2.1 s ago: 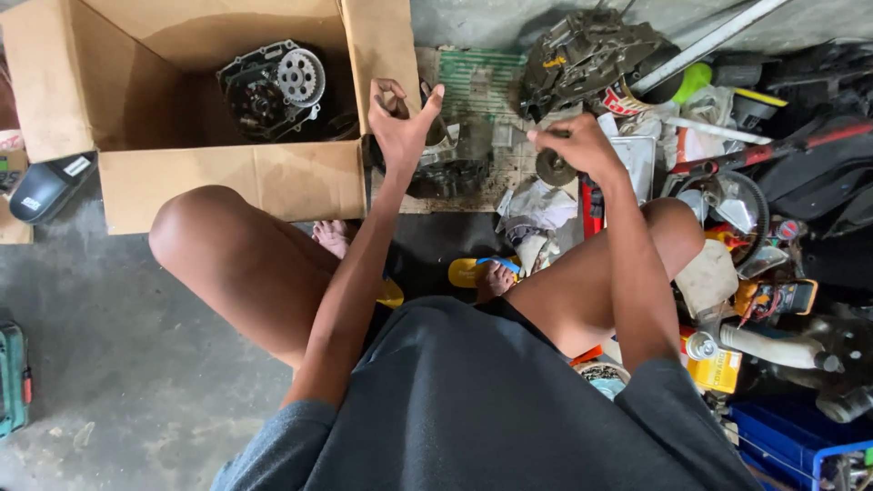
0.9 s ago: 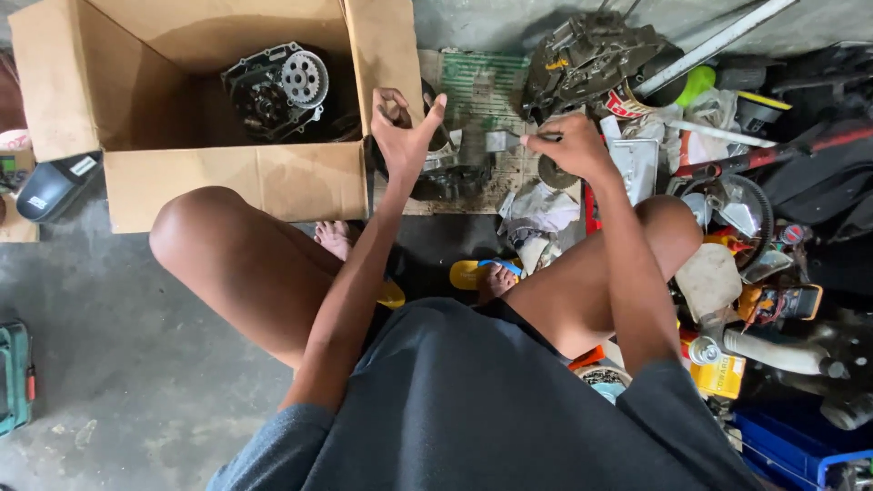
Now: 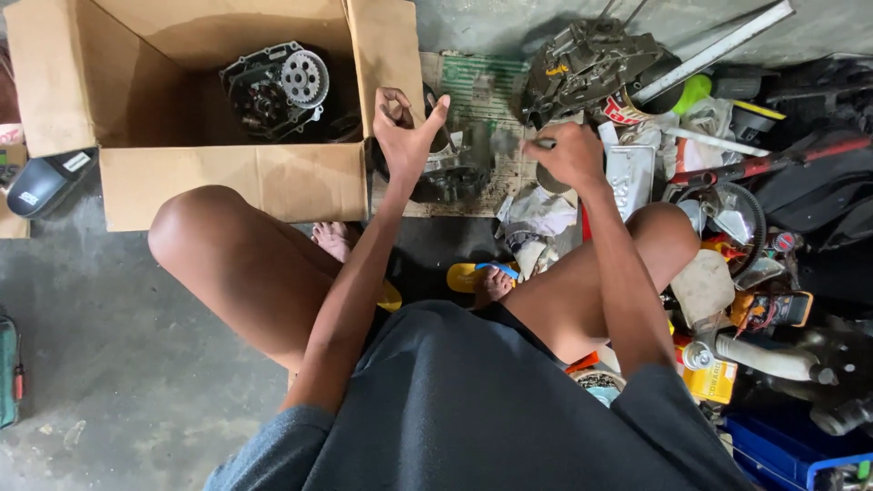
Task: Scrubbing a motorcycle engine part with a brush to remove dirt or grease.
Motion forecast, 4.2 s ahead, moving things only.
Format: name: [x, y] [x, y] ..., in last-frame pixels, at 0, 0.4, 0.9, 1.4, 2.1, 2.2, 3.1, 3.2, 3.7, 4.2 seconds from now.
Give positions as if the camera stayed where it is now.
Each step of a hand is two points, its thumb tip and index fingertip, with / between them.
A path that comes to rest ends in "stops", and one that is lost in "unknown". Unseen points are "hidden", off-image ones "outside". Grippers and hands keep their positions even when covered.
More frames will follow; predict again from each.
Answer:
small cleaning brush: [524, 142] [524, 134] [525, 132] [505, 135] [484, 145] [484, 146] [502, 135] [510, 136] [513, 128] [522, 127]
right hand: [525, 146]/[541, 139] [526, 137]/[541, 133] [539, 140]/[544, 148] [507, 175]/[533, 146] [493, 179]/[500, 145] [499, 178]/[502, 145] [530, 142]/[520, 150] [534, 148]/[534, 152] [524, 138]/[523, 132] [543, 111]/[535, 119]

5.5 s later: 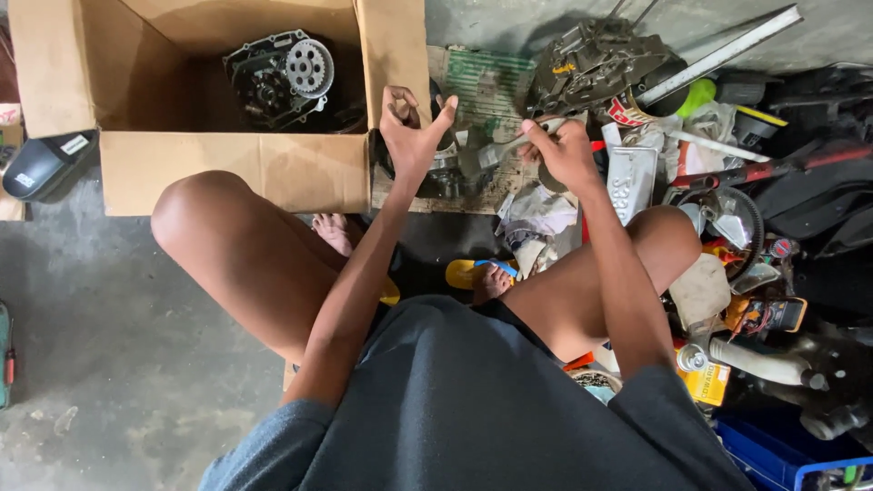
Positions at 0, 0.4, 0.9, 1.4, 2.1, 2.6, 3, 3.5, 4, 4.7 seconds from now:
small cleaning brush: [514, 145] [517, 128] [515, 126] [505, 130] [508, 119] [528, 127] [522, 134] [518, 138] [512, 145] [525, 141]
right hand: [529, 127]/[522, 137] [533, 114]/[527, 122] [519, 114]/[518, 109] [511, 117]/[506, 120] [516, 109]/[509, 110] [536, 118]/[531, 126] [534, 120]/[531, 138] [528, 123]/[524, 138] [518, 130]/[514, 147] [535, 125]/[533, 149]

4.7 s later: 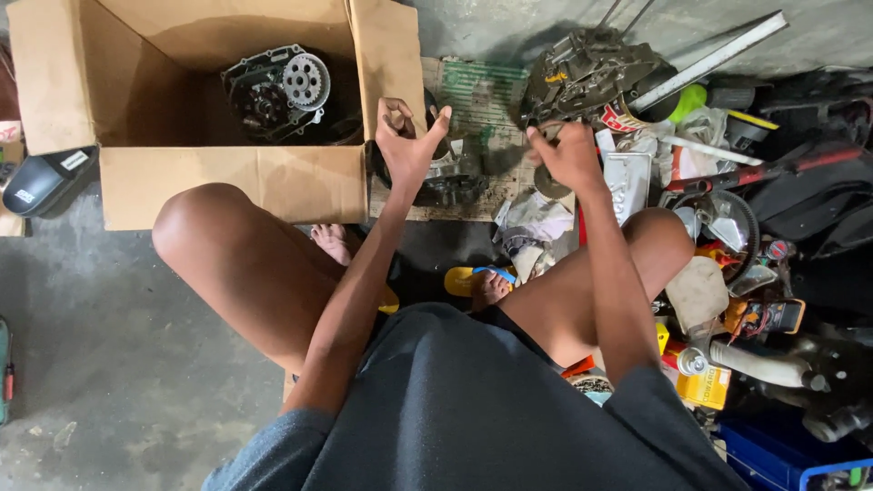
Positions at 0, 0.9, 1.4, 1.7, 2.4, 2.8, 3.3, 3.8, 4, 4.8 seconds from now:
right hand: [531, 131]/[530, 155] [531, 129]/[536, 153] [535, 130]/[530, 151] [532, 127]/[535, 147] [527, 142]/[527, 155] [527, 138]/[530, 167] [525, 136]/[528, 152] [530, 135]/[530, 153] [536, 120]/[529, 139] [520, 147]/[533, 161]

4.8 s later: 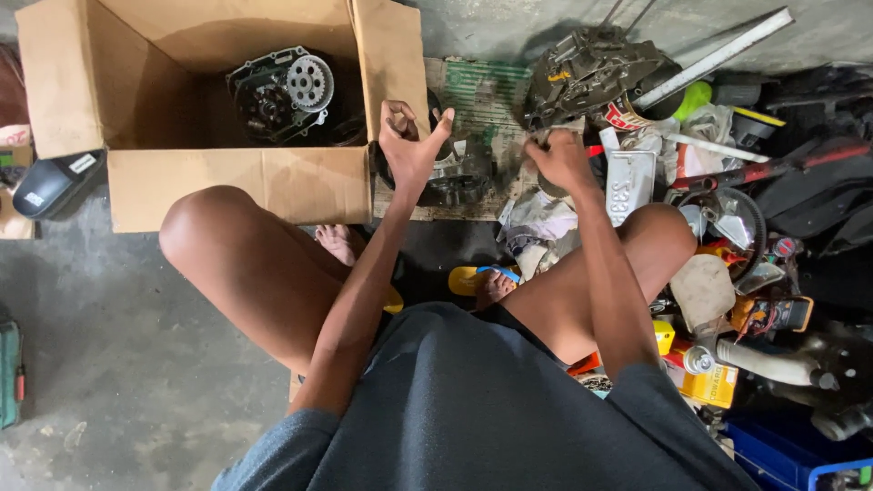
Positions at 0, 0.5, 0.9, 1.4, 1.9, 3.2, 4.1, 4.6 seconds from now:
small cleaning brush: [520, 151] [529, 130] [526, 140] [528, 130] [523, 148] [524, 138] [523, 117] [520, 133]
right hand: [522, 147]/[534, 161] [533, 121]/[530, 132] [533, 125]/[533, 146] [538, 115]/[536, 132] [540, 123]/[532, 143] [530, 118]/[539, 150] [550, 102]/[534, 114] [528, 121]/[530, 136]

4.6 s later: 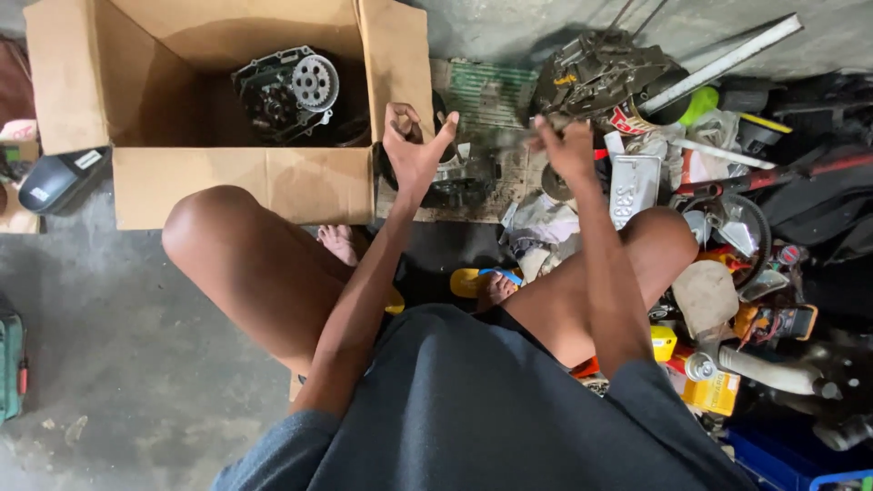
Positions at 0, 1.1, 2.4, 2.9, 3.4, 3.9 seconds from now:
grey engine crankcase half with long studs: [458, 176] [457, 175] [456, 174] [461, 175] [466, 173] [487, 165]
left hand: [449, 112]/[416, 123] [449, 110]/[413, 124] [448, 111]/[412, 122] [452, 110]/[415, 123] [455, 109]/[423, 103] [444, 58]/[481, 110]
right hand: [533, 123]/[535, 138] [536, 117]/[531, 137] [535, 133]/[534, 158] [542, 127]/[552, 154] [544, 128]/[543, 153] [544, 130]/[548, 141]

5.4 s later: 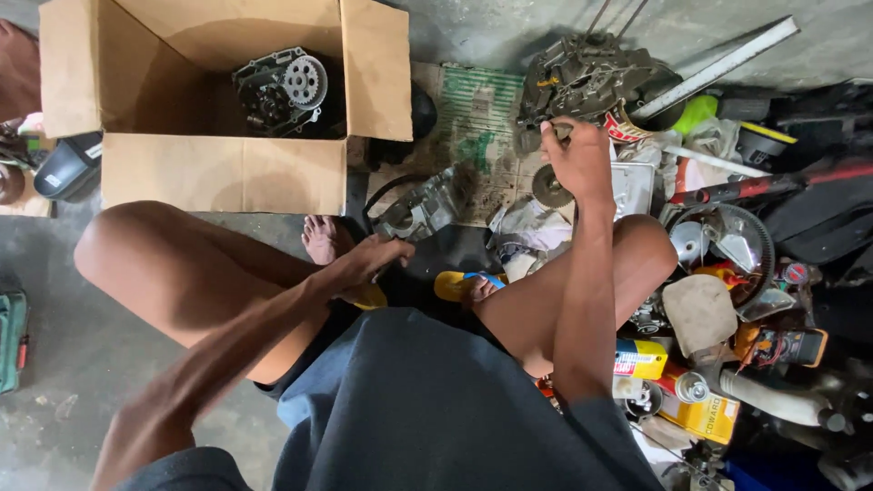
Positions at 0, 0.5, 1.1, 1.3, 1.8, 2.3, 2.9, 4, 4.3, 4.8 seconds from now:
small cleaning brush: [540, 136] [544, 134] [506, 129] [457, 145] [433, 172] [437, 150] [445, 111] [479, 165] [471, 177] [457, 181]
grey engine crankcase half with long studs: [427, 207] [454, 176] [450, 211] [446, 210] [434, 211] [431, 204] [452, 172] [458, 181] [458, 175] [461, 175]
left hand: [418, 244]/[412, 259] [438, 244]/[427, 249] [426, 265]/[415, 284] [432, 276]/[422, 280] [409, 253]/[423, 265] [424, 243]/[423, 262] [421, 237]/[424, 248] [441, 260]/[439, 262] [442, 256]/[439, 261] [447, 249]/[441, 262]
right hand: [541, 129]/[543, 135] [555, 128]/[548, 133] [521, 122]/[517, 121] [457, 146]/[460, 144] [425, 177]/[432, 171] [415, 139]/[433, 140] [449, 104]/[455, 105] [485, 160]/[497, 154] [482, 174]/[489, 163] [467, 181]/[469, 172]

